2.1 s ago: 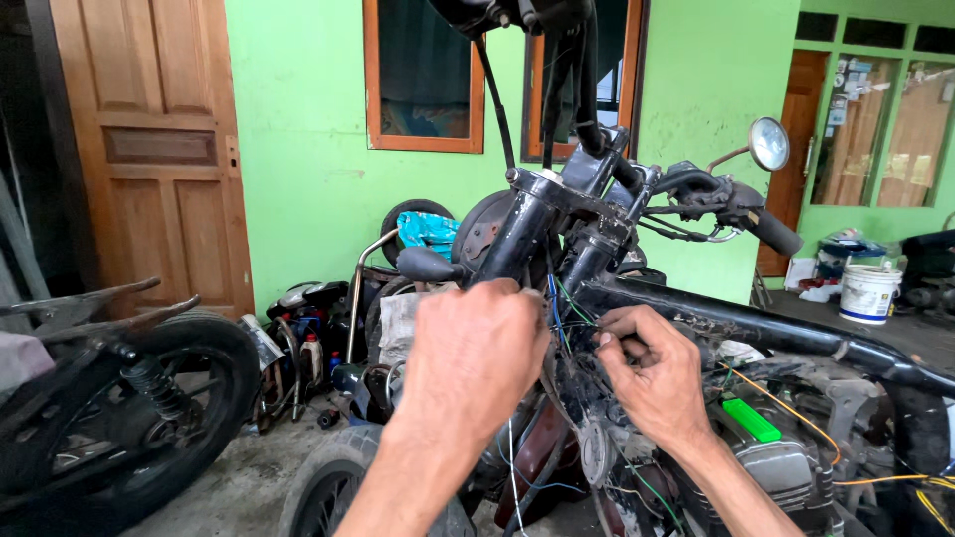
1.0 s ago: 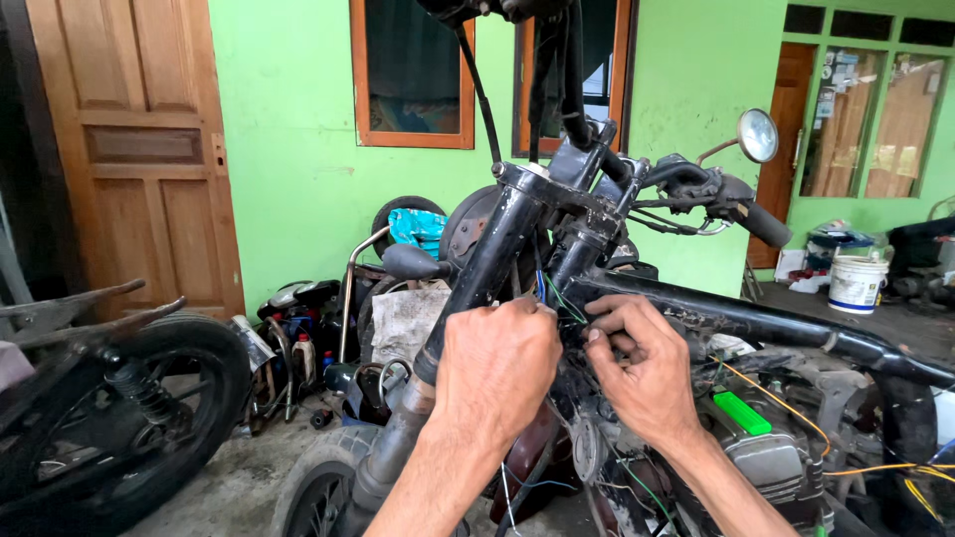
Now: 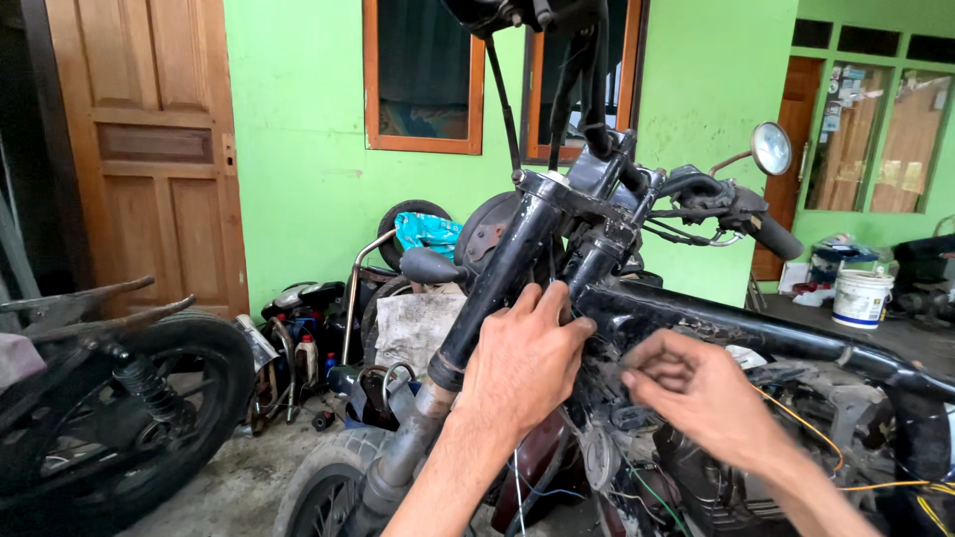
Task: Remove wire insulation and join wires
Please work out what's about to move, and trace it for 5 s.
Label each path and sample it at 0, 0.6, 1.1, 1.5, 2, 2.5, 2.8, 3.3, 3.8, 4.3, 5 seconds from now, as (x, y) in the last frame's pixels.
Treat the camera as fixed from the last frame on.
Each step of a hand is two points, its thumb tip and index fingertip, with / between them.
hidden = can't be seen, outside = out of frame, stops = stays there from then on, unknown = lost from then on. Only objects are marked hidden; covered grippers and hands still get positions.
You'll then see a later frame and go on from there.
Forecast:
green wire: hidden hidden hidden (553, 289) (557, 298) (555, 294) (557, 294) (565, 303) (573, 311) (581, 319) hidden
left hand: (574, 339)/(576, 337) (554, 331)/(562, 341) (584, 328)/(579, 329) (584, 324)/(581, 327) (581, 333)/(576, 328) (578, 334)/(573, 331) (582, 336)/(575, 331) (577, 331)/(585, 317) (579, 314)/(572, 322) (567, 320)/(567, 319) (566, 316)/(574, 317)
right hand: (624, 389)/(625, 378) (897, 503)/(856, 497) (919, 460)/(921, 470) (658, 378)/(645, 334) (592, 349)/(583, 331) (600, 356)/(595, 361) (602, 359)/(593, 359) (607, 346)/(595, 341) (607, 336)/(594, 329) (611, 332)/(597, 321) (584, 331)/(579, 316)

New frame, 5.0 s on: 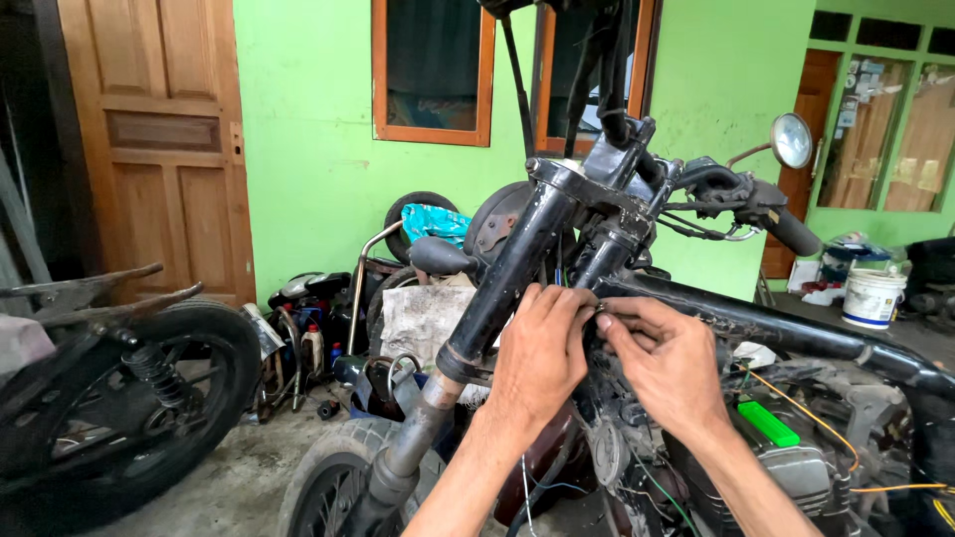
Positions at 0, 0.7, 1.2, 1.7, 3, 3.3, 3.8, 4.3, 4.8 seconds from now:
green wire: hidden hidden hidden hidden (600, 302) (599, 304) (592, 303) (584, 303) (575, 303)
left hand: (584, 306)/(592, 308) (596, 308)/(598, 304) (581, 303)/(591, 291) (584, 307)/(600, 296) (586, 305)/(588, 300) (589, 300)/(591, 302) (589, 301)/(591, 304) (614, 300)/(613, 256) (715, 467)/(691, 390)
right hand: (602, 322)/(596, 307) (605, 322)/(601, 300) (597, 337)/(630, 289) (587, 328)/(613, 283) (614, 303)/(611, 291) (611, 307)/(608, 297) (610, 307)/(610, 296) (614, 311)/(607, 314) (607, 328)/(602, 309)

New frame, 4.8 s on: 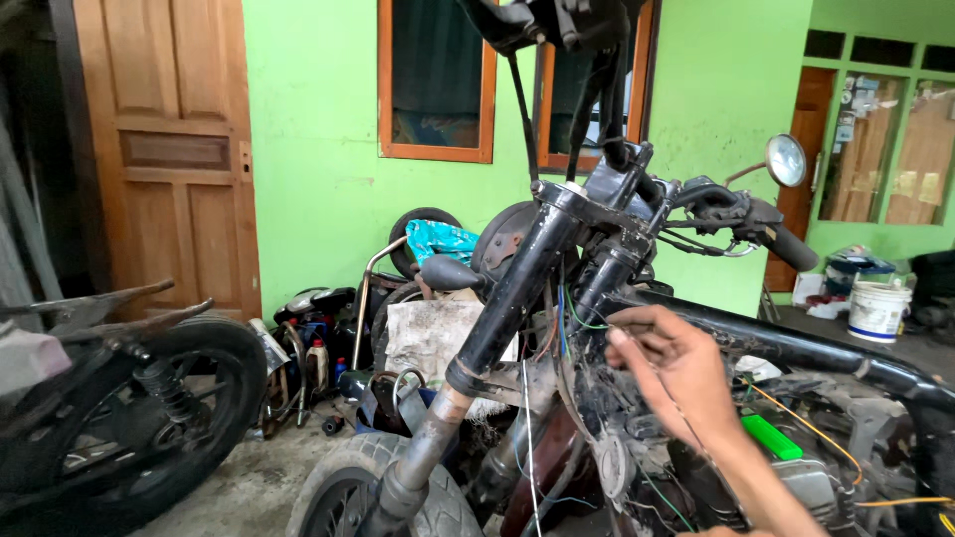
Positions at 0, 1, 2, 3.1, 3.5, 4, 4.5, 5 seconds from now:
green wire: (580, 319) hidden (601, 338) (582, 340) (556, 325) (559, 321) stops
thin black wire: (671, 403) hidden (612, 343) (596, 345) (582, 349) (585, 346) (578, 349) (589, 352)
left hand: (721, 485)/(696, 407) (582, 348)/(596, 335) (581, 337)/(596, 342) (562, 354)/(567, 313) (571, 388)/(567, 356) (567, 362)/(558, 337) (558, 356)/(572, 342) (571, 357)/(579, 335)
right hand: (611, 344)/(607, 325) (619, 350)/(606, 348) (622, 348)/(612, 336) (606, 342)/(598, 336) (596, 351)/(585, 345) (599, 347)/(594, 343) (594, 351)/(588, 344) (608, 357)/(599, 357)

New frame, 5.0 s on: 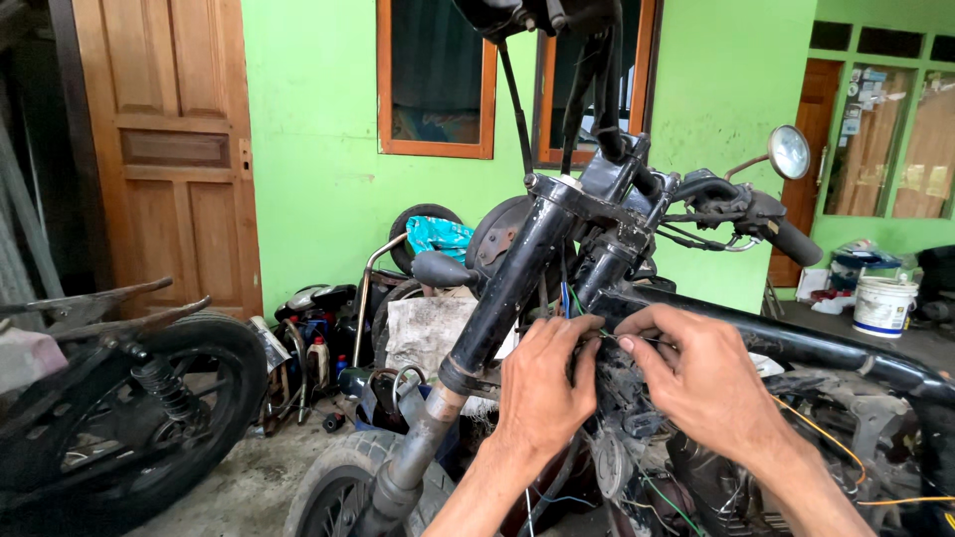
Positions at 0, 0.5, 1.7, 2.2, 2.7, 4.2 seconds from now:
left hand: (592, 343)/(599, 321) (602, 340)/(613, 314) (598, 335)/(601, 327) (601, 335)/(599, 328) (594, 340)/(595, 335) (614, 340)/(604, 342)
right hand: (627, 341)/(618, 342) (630, 342)/(622, 336) (633, 325)/(625, 324) (636, 339)/(627, 334) (635, 348)/(625, 343) (629, 336)/(613, 339)

